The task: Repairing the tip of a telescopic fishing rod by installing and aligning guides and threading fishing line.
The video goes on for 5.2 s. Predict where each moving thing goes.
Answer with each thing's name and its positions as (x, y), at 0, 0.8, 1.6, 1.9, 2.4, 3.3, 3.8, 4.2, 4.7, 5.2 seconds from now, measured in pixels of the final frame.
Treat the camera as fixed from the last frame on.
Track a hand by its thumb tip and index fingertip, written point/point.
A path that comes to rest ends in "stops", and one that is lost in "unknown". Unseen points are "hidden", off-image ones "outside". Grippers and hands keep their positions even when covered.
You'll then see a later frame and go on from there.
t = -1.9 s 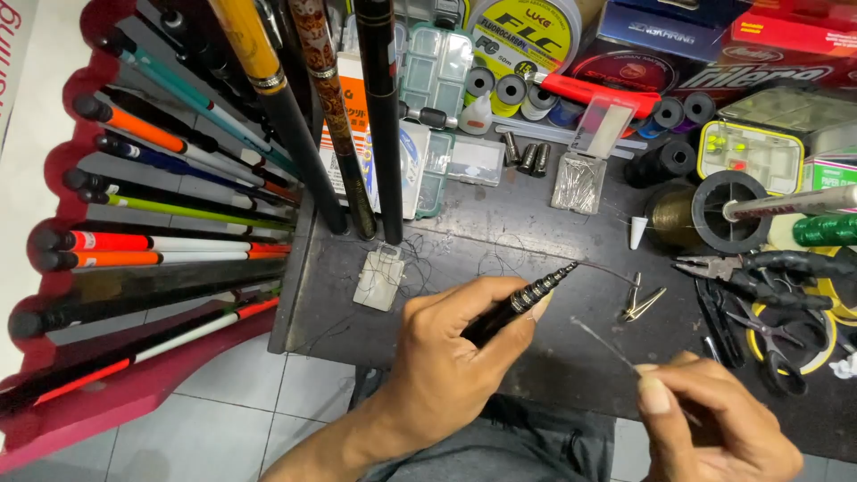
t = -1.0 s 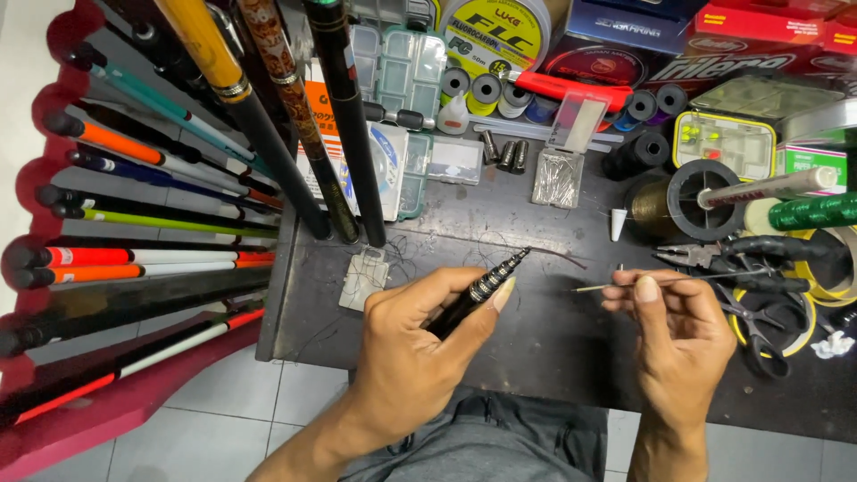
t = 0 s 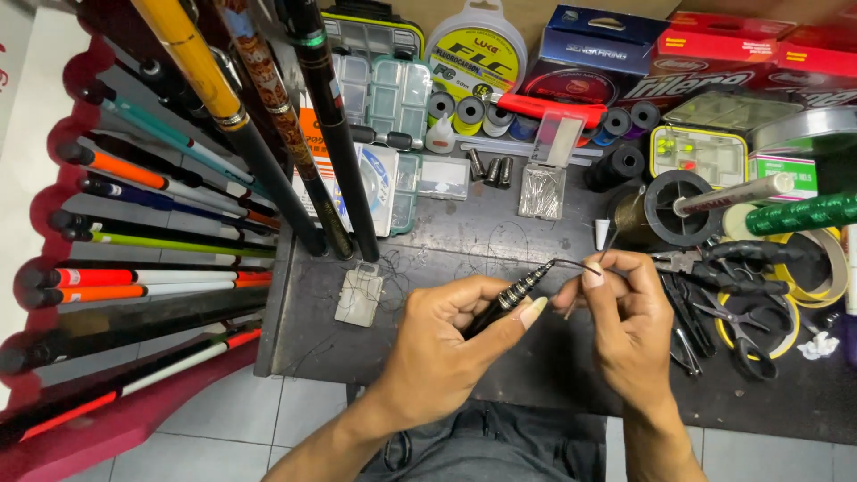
black telescopic fishing rod: (501, 304) (527, 324) (530, 343) (528, 339) (536, 342) (543, 358) (554, 356) stops
thin metal threading needle: (605, 249) hidden (706, 388) (761, 419) (773, 422) (768, 403) (768, 402) (768, 399) (766, 397) (759, 393)
left hand: (534, 312)/(535, 307) (570, 339)/(561, 292) (554, 375)/(538, 333) (556, 356)/(536, 330) (557, 363)/(540, 345) (576, 391)/(574, 351) (573, 383)/(577, 360) (585, 392)/(582, 353) (579, 382)/(583, 355) (598, 378)/(594, 358)
right hand: (592, 274)/(596, 271) (602, 327)/(558, 294) (593, 368)/(583, 366) (627, 378)/(605, 382) (626, 379)/(611, 375) (624, 363)/(609, 362) (620, 363)/(606, 363) (619, 361)/(607, 360) stops

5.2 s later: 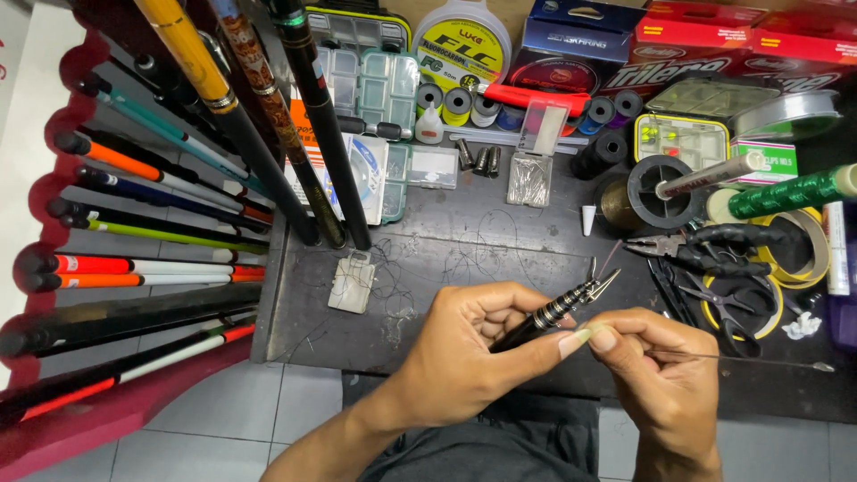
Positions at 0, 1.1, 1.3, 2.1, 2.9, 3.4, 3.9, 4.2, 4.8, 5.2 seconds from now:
black telescopic fishing rod: (534, 324) (514, 301) (510, 295) (508, 294) (497, 300) (498, 313) (496, 313) (497, 312) (513, 326) (511, 329)
thin metal threading needle: (732, 357) (535, 211) (508, 205) (492, 192) (601, 351) (582, 363) (581, 363) (579, 363) (532, 247) (454, 214)
left hand: (577, 343)/(574, 326) (542, 300)/(540, 292) (536, 295)/(532, 290) (531, 293)/(530, 286) (529, 298)/(524, 297) (532, 310)/(528, 314) (531, 311)/(527, 313) (532, 310)/(528, 314) (544, 326)/(541, 324) (542, 328)/(544, 322)
right hand: (595, 332)/(584, 335) (542, 224)/(538, 217) (509, 207)/(512, 209) (490, 190)/(492, 191) (625, 368)/(623, 361) (598, 379)/(605, 367) (601, 377)/(605, 368) (598, 374)/(603, 368) (533, 246)/(532, 252) (447, 221)/(459, 236)

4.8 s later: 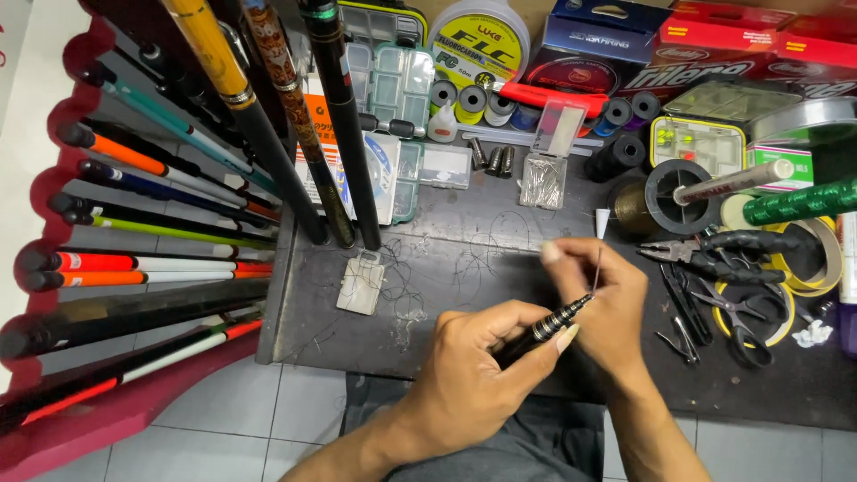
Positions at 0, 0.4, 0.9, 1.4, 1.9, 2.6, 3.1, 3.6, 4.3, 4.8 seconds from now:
black telescopic fishing rod: (533, 336) (531, 340) (543, 322) (593, 265) (621, 225) (653, 227) (643, 216) (658, 221) (666, 206) (657, 201)
thin metal threading needle: (546, 252) (465, 215) (455, 206) stops
left hand: (566, 338)/(562, 335) (564, 340)/(566, 333) (588, 325)/(580, 326) (653, 274)/(638, 285) (688, 236)/(667, 245) (722, 255)/(663, 222) (695, 233)/(649, 212) (711, 242)/(650, 216) (720, 233)/(688, 213) (714, 219)/(651, 186)
right hand: (549, 252)/(547, 258) (459, 223)/(471, 239) (473, 209)/(498, 234) (772, 259)/(571, 216) (700, 256)/(672, 266) (769, 245)/(750, 245) (751, 236)/(740, 235) (741, 251)/(734, 241) (765, 238)/(758, 225) (749, 258)/(750, 243)

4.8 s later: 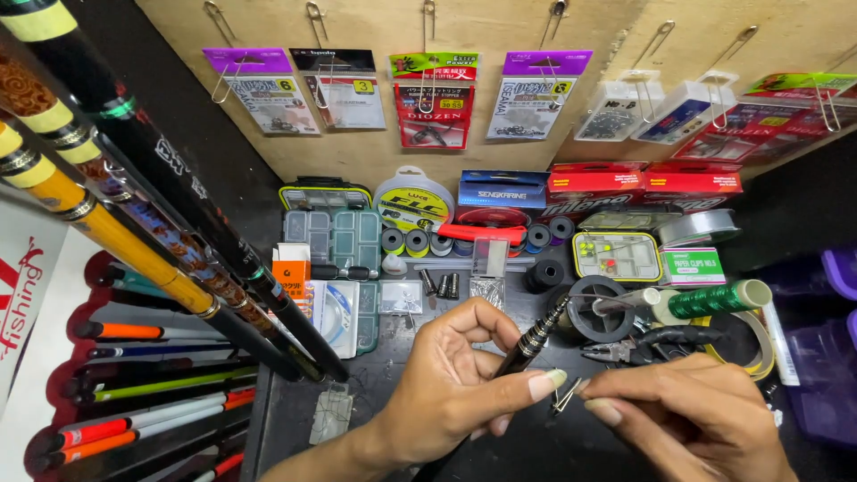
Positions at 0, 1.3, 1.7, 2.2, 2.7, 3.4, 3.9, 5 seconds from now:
black telescopic fishing rod: (513, 364) (517, 368) (514, 368) (522, 373) (517, 378) (515, 379) (518, 386) (524, 381)
left hand: (548, 381)/(513, 347) (546, 385)/(513, 360) (550, 395)/(508, 352) (547, 393)/(516, 362) (528, 366)/(521, 372) (530, 355)/(521, 373) (533, 357)/(525, 384) (533, 380)/(524, 376)

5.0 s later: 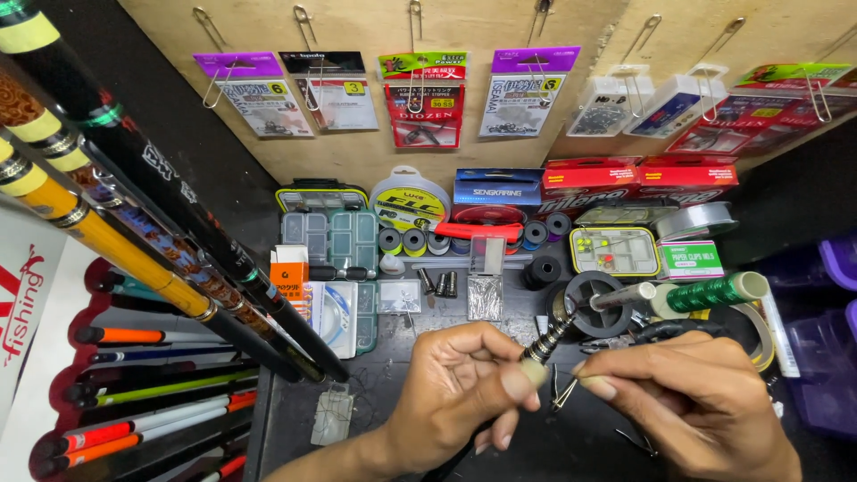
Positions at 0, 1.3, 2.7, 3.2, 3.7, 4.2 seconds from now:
left hand: (526, 375)/(519, 371) (544, 389)/(553, 382) (553, 397)/(549, 380) (559, 405)/(550, 367) (534, 374)/(545, 360) (535, 373)/(544, 344)

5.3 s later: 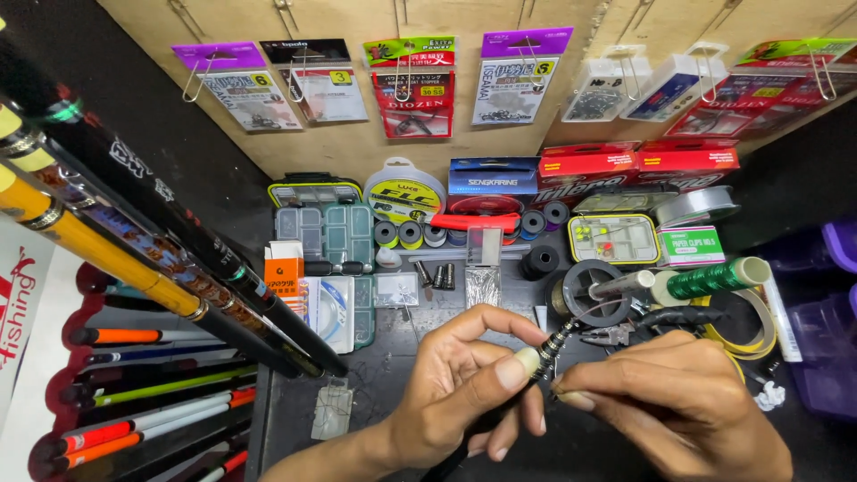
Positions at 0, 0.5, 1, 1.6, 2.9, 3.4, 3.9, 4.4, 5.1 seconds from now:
black telescopic fishing rod: (521, 378) (518, 381) (518, 380) (517, 375) (514, 375) (507, 373) (515, 383) (556, 446) (570, 454)
left hand: (521, 365)/(542, 344) (550, 417)/(540, 359) (562, 408)/(518, 375) (555, 396)/(526, 383) (557, 392)/(553, 365) (553, 379)/(546, 374) (560, 390)/(566, 373) (590, 464)/(600, 443) (600, 474)/(611, 445)
right hand: (577, 397)/(565, 383) (583, 395)/(567, 381) (589, 393)/(576, 377) (585, 392)/(579, 381) (584, 394)/(578, 378) (571, 384)/(569, 368) (586, 373)/(565, 348) (434, 332)/(438, 324) (418, 331)/(430, 334)

